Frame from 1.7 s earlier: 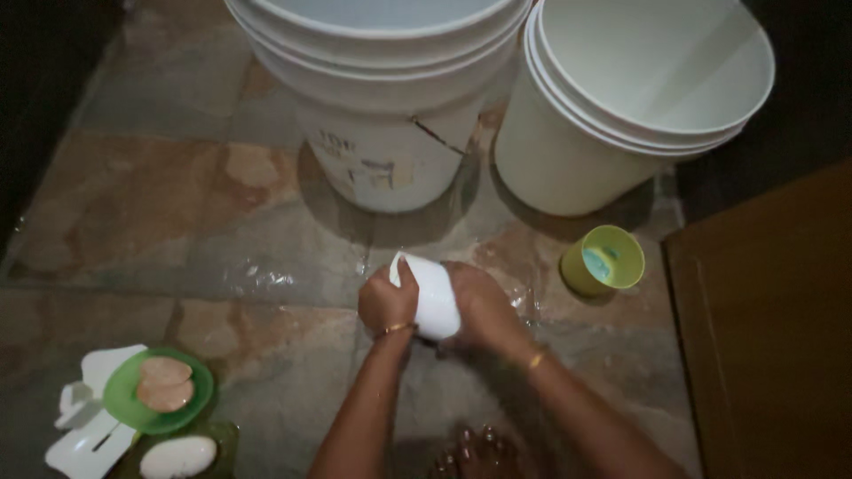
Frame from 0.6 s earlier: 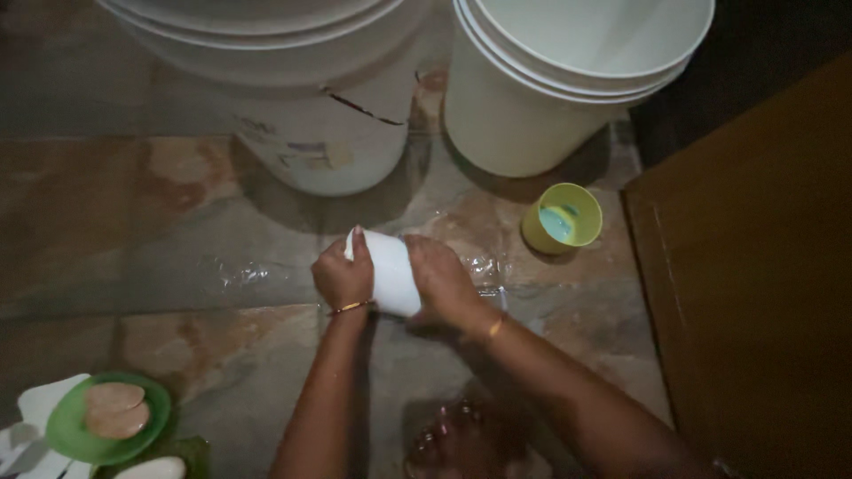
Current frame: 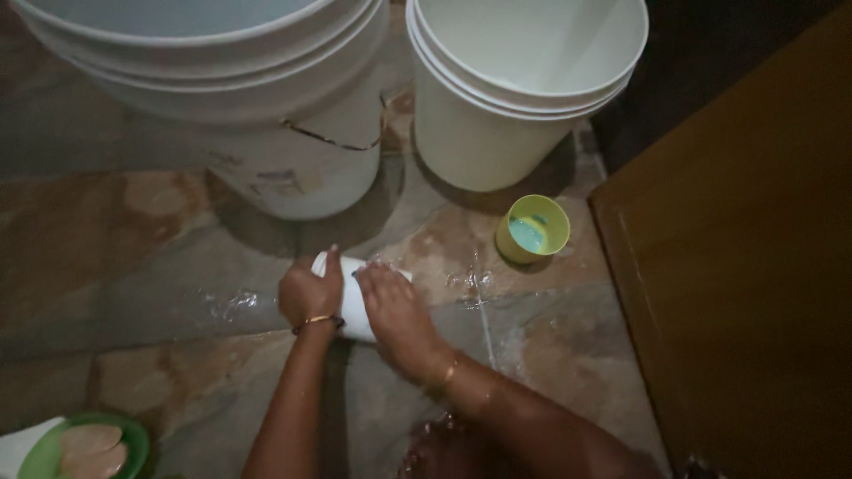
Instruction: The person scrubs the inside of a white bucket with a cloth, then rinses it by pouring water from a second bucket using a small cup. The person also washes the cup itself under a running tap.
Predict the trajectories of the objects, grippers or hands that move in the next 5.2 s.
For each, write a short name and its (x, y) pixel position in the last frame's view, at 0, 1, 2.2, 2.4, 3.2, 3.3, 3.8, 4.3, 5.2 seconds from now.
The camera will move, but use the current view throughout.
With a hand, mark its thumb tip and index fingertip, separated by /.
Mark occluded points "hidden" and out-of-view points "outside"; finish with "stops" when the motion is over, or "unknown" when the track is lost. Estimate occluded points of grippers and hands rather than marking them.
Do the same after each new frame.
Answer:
small grey-blue scrub pad: (361, 274) hidden hidden hidden (369, 291) (365, 308) hidden hidden hidden
left hand: (336, 249)/(318, 265) (322, 259)/(308, 268) (324, 262)/(315, 271) (321, 270)/(313, 281) (321, 260)/(312, 282) (319, 264)/(313, 279) (322, 263)/(316, 283) stops
right hand: (376, 317)/(359, 270) (388, 343)/(385, 279) (390, 352)/(378, 287) (379, 349)/(375, 280) (378, 336)/(344, 297) (369, 351)/(340, 316) (368, 329)/(334, 291) (382, 349)/(381, 286) (387, 339)/(373, 301)

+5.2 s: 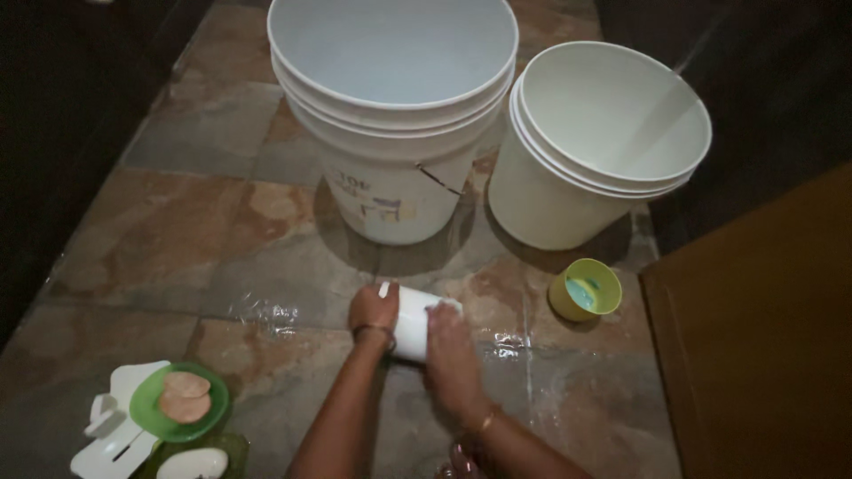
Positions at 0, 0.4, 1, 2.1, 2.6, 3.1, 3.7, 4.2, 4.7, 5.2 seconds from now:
small grey-blue scrub pad: hidden hidden hidden (444, 314) hidden hidden (434, 302) (439, 305) (445, 307) (406, 296)
left hand: (398, 280)/(386, 293) (394, 287)/(387, 296) (396, 287)/(391, 301) (405, 286)/(397, 299) (404, 298)/(390, 303) (398, 281)/(388, 293) (399, 278)/(389, 291) (375, 305)/(384, 321) (376, 300)/(384, 312) (403, 339)/(374, 291)
right hand: (439, 351)/(435, 313) (426, 362)/(422, 302) (418, 363)/(403, 297) (449, 359)/(446, 309) (439, 370)/(447, 311) (422, 356)/(423, 291) (434, 358)/(436, 302) (410, 353)/(444, 288) (452, 334)/(446, 297) (408, 326)/(394, 303)

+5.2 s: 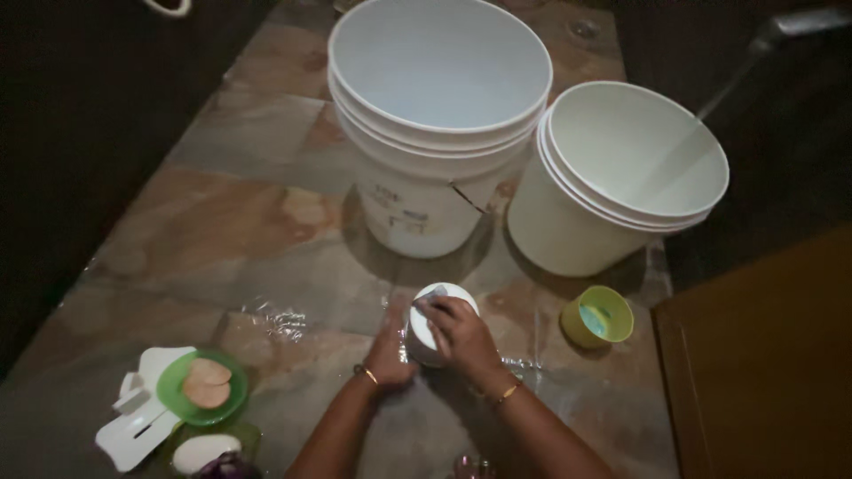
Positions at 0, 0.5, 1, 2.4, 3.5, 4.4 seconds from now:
white plastic mug: (439, 323) (443, 328) (448, 323) (451, 309) (453, 320) (455, 312)
small grey-blue scrub pad: (431, 298) (425, 319) (430, 341) (457, 324) (462, 288) (447, 311)
left hand: (419, 344)/(397, 295) (462, 357)/(427, 292) (455, 349)/(430, 293) (446, 289)/(431, 275) (444, 294)/(439, 282) (426, 290)/(439, 280)
right hand: (430, 326)/(419, 303) (431, 327)/(432, 318) (437, 356)/(431, 343) (466, 334)/(465, 324) (458, 293)/(463, 286) (442, 314)/(447, 305)

